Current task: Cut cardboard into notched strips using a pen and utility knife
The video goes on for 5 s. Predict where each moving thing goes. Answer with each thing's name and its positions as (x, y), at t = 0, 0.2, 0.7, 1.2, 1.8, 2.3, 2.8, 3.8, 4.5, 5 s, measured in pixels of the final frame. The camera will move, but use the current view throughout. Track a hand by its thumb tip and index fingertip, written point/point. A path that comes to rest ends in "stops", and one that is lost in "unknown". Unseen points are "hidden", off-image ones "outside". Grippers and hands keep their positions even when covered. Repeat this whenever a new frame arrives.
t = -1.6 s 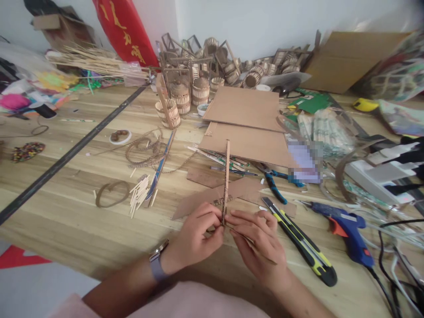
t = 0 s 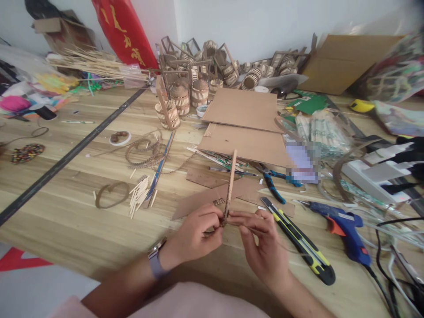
narrow corrugated cardboard strip: (229, 194) (221, 195) (230, 194) (223, 207) (228, 201) (223, 199) (228, 202) (226, 203) (226, 205) (229, 202)
thin brown paper liner strip: (278, 243) (270, 260) (275, 266) (278, 248) (280, 248) (277, 270) (276, 270) (279, 236) (289, 228) (267, 273)
left hand: (220, 227)/(215, 238) (224, 225)/(222, 232) (220, 225)/(217, 238) (226, 231)/(222, 236) (218, 226)/(215, 236) (220, 223)/(221, 227) (215, 224)/(216, 231) (217, 223)/(214, 233) (217, 224)/(217, 236) (216, 220)/(221, 228)
right hand: (240, 223)/(238, 228) (237, 227)/(230, 238) (236, 227)/(230, 232) (242, 225)/(239, 230) (236, 224)/(234, 228) (234, 227)/(232, 234) (230, 227)/(230, 233) (240, 225)/(239, 226) (240, 222)/(232, 222) (231, 232)/(227, 239)

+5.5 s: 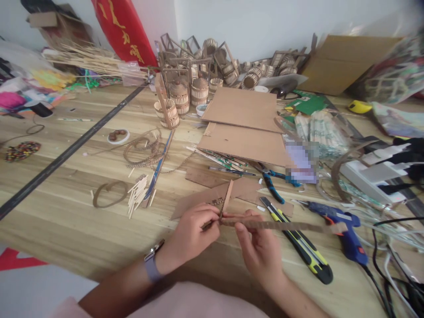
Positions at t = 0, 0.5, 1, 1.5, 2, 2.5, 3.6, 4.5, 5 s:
thin brown paper liner strip: (285, 226) (288, 220) (275, 210) (293, 242) (254, 274) (234, 287) (308, 233) (290, 279) (307, 269)
left hand: (215, 221)/(221, 229) (222, 224)/(224, 234) (220, 226)/(217, 238) (218, 222)/(218, 231) (221, 227)/(221, 237) (224, 223)/(228, 226) (218, 228)/(220, 232) (218, 223)/(216, 231) (218, 227)/(216, 234)
right hand: (236, 223)/(229, 221) (240, 224)/(232, 222) (250, 215)/(240, 215) (234, 235)/(233, 233) (231, 237)/(221, 236) (231, 233)/(226, 238) (237, 222)/(240, 228) (231, 229)/(223, 232) (238, 224)/(231, 238)

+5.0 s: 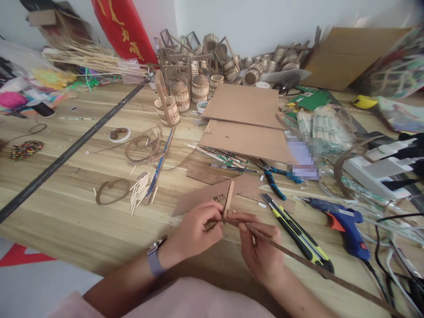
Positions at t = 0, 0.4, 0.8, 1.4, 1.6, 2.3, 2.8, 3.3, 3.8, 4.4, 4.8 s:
thin brown paper liner strip: (308, 263) (320, 236) (296, 270) (311, 237) (311, 249) (298, 270) (315, 255) (285, 277) (298, 272) (294, 275) (273, 278)
left hand: (220, 223)/(218, 230) (220, 226)/(219, 231) (223, 217)/(225, 221) (220, 218)/(223, 226) (225, 214)/(228, 222) (227, 217)/(229, 224) (228, 217)/(228, 227) (225, 215)/(231, 221) (229, 218)/(233, 224) (224, 214)/(227, 226) (223, 214)/(231, 214)
right hand: (239, 220)/(232, 233) (243, 216)/(230, 222) (236, 226)/(228, 229) (239, 221)/(231, 220) (235, 222)/(231, 226) (234, 225)/(229, 226) (238, 228)/(230, 232) (229, 229)/(223, 227) (234, 227)/(228, 226) (229, 226)/(226, 229) (232, 231)/(223, 231)

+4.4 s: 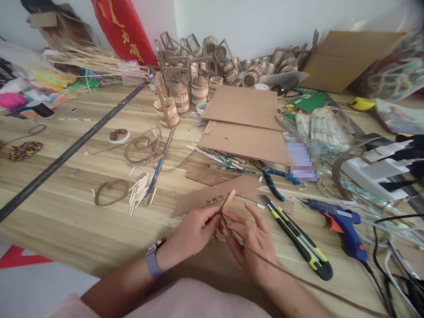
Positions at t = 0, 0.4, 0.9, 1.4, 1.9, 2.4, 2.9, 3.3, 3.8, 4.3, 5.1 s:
narrow corrugated cardboard strip: (225, 207) (224, 205) (224, 210) (224, 209) (223, 209) (222, 209) (222, 211) (220, 210) (219, 213) (219, 215) (218, 217)
thin brown paper liner strip: (291, 276) (271, 279) (303, 268) (293, 274) (313, 261) (292, 270) (293, 274) (303, 272) (280, 273) (284, 272) (294, 271)
left hand: (222, 215)/(225, 227) (221, 215)/(230, 215) (221, 219)/(227, 227) (223, 216)/(229, 220) (225, 215)/(230, 216) (223, 216)/(229, 219) (222, 216)/(229, 222) (224, 215)/(228, 217) (221, 213)/(227, 219) stops
right hand: (227, 227)/(224, 230) (230, 233)/(221, 232) (234, 230)/(228, 229) (232, 231)/(226, 234) (233, 230)/(229, 232) (233, 224)/(229, 226) (234, 228)/(230, 234) (231, 228)/(230, 237) (233, 226)/(233, 239) (235, 228)/(237, 242) (240, 228)/(232, 228)

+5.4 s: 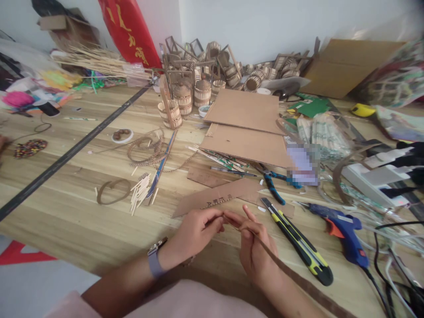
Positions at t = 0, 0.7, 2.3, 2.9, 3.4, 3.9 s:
narrow corrugated cardboard strip: (220, 218) (215, 222) (207, 169) (164, 151) (151, 152) (151, 152)
thin brown paper liner strip: (291, 275) (318, 234) hidden (315, 197) (339, 173) (353, 171)
tapered cardboard piece with printed characters: (219, 196) (219, 196) (219, 196) (219, 196) (230, 200) (230, 219)
left hand: (223, 217)/(230, 224) (220, 222)/(226, 229) (188, 191)/(183, 208) (194, 181)/(193, 174) (207, 209)/(209, 202) (204, 206)/(204, 214)
right hand: (242, 229)/(236, 232) (250, 219)/(239, 225) unknown

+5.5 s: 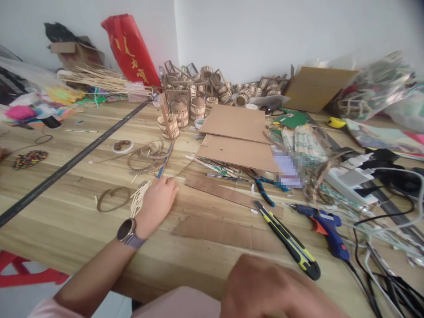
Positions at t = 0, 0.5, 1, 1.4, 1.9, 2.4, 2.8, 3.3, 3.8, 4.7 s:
long rectangular cardboard piece: (229, 195) (229, 195) (228, 194) (231, 194) (223, 202) (231, 227) (230, 228) (229, 221) stops
yellow and black utility knife: (289, 241) (289, 241) (289, 241) (289, 226) (310, 233) stops
left hand: (175, 188)/(173, 189) (158, 182)/(158, 182) (200, 192)/(202, 188) (204, 191)/(205, 185) (188, 198)/(183, 205) (197, 221)/(202, 215) (190, 232)/(203, 218) (189, 223)/(199, 218) (191, 217)/(200, 214) (188, 216)/(200, 214)

